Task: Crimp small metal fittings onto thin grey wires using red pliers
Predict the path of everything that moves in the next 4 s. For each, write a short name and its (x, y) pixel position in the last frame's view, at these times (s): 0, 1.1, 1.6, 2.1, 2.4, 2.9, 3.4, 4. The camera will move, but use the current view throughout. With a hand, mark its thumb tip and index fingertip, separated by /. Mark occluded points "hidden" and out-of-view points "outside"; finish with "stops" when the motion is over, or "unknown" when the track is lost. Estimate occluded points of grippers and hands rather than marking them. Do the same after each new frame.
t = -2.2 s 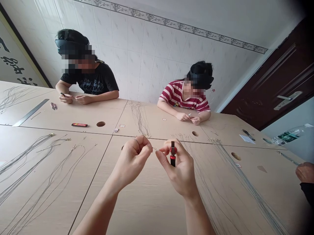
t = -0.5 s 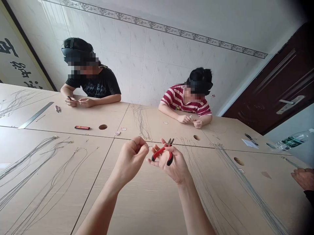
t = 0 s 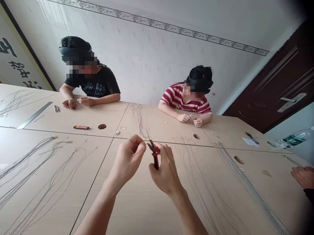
thin grey wire: (147, 143) (150, 146) (154, 147) (156, 153) (154, 155) (152, 158) (151, 158) (150, 154)
left hand: (142, 145)/(141, 152) (147, 149)/(145, 155) (150, 148)/(151, 157) (156, 150)/(146, 165) (153, 152)/(139, 171) (150, 158)/(136, 176) (148, 157)/(136, 176) (149, 154)/(149, 153)
right hand: (154, 163)/(150, 146) (158, 163)/(153, 159) (161, 161)/(158, 159) (161, 159)/(159, 159) (159, 162)/(159, 162) (158, 160)/(157, 162) (157, 160)/(156, 162) (159, 163)/(157, 163)

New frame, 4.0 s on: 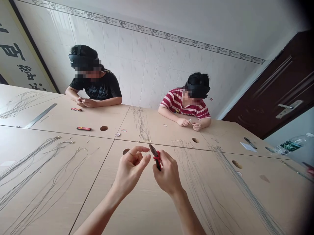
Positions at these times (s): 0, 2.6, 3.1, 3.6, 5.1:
red-handled pliers: (156, 157) (184, 155) (194, 148) (173, 159) (171, 161)
thin grey wire: (150, 154) (135, 172) (121, 200) (129, 191) (144, 184)
right hand: (158, 163)/(156, 163) (173, 153)/(175, 158) (183, 147)/(185, 151) (162, 159)/(164, 164) (160, 162)/(163, 168)

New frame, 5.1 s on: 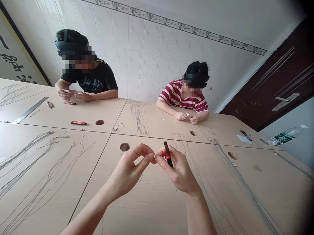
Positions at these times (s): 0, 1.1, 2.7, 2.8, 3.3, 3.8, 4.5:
red-handled pliers: (168, 154) (174, 160) (169, 157) (167, 159) (163, 167) (174, 163) (177, 159)
thin grey wire: (140, 178) (140, 153) (139, 150) (136, 150) (133, 156) (158, 158) (162, 154)
left hand: (154, 153)/(154, 159) (68, 122)/(66, 111) (88, 131)/(114, 132) (88, 125)/(105, 119) (98, 121)/(114, 107) (158, 142)/(156, 163) (156, 149)/(156, 162)
right hand: (157, 156)/(160, 161) (161, 159)/(167, 167) (158, 154)/(162, 162) (156, 157)/(160, 165) (152, 163)/(156, 170) (161, 159)/(163, 166) (165, 153)/(169, 160)

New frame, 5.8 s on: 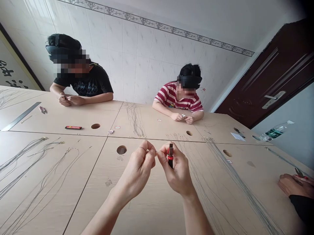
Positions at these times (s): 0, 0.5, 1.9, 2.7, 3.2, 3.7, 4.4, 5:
red-handled pliers: (170, 155) (157, 152) (161, 151) (159, 154) (158, 154) (155, 155) (168, 154) (167, 156)
thin grey wire: (156, 153) (146, 147) (157, 152) (154, 157) (153, 160) (147, 162) (149, 153) (145, 174)
left hand: (152, 147)/(150, 159) (143, 142)/(141, 152) (154, 148)/(146, 164) (152, 156)/(156, 169) (151, 159)/(153, 171) (146, 158)/(148, 172) (145, 155)/(145, 159) (150, 159)/(152, 161)
right hand: (159, 152)/(162, 159) (158, 156)/(155, 153) (158, 151)/(161, 160) (157, 155)/(161, 163) (154, 155)/(157, 164) (150, 157)/(156, 165) (156, 154)/(153, 155) (154, 157)/(155, 162)

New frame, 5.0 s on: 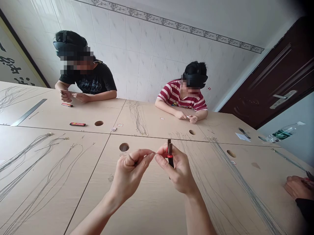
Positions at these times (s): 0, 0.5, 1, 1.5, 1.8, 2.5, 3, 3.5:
thin grey wire: (147, 171) (143, 183) (146, 179) (153, 157) (152, 163) (153, 157) (154, 157) (152, 152)
left hand: (152, 156)/(154, 159) (153, 156)/(156, 150) (153, 154)/(156, 156) (151, 152)/(152, 159) (151, 155)/(152, 156) (151, 156)/(154, 158) (150, 155)/(154, 159) (134, 144)/(144, 152)

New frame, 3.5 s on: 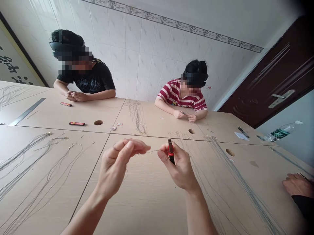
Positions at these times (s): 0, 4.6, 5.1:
red-handled pliers: (171, 152) (186, 125) (150, 152)
right hand: (160, 150)/(162, 157) (178, 125)/(179, 124) (142, 152)/(142, 154)

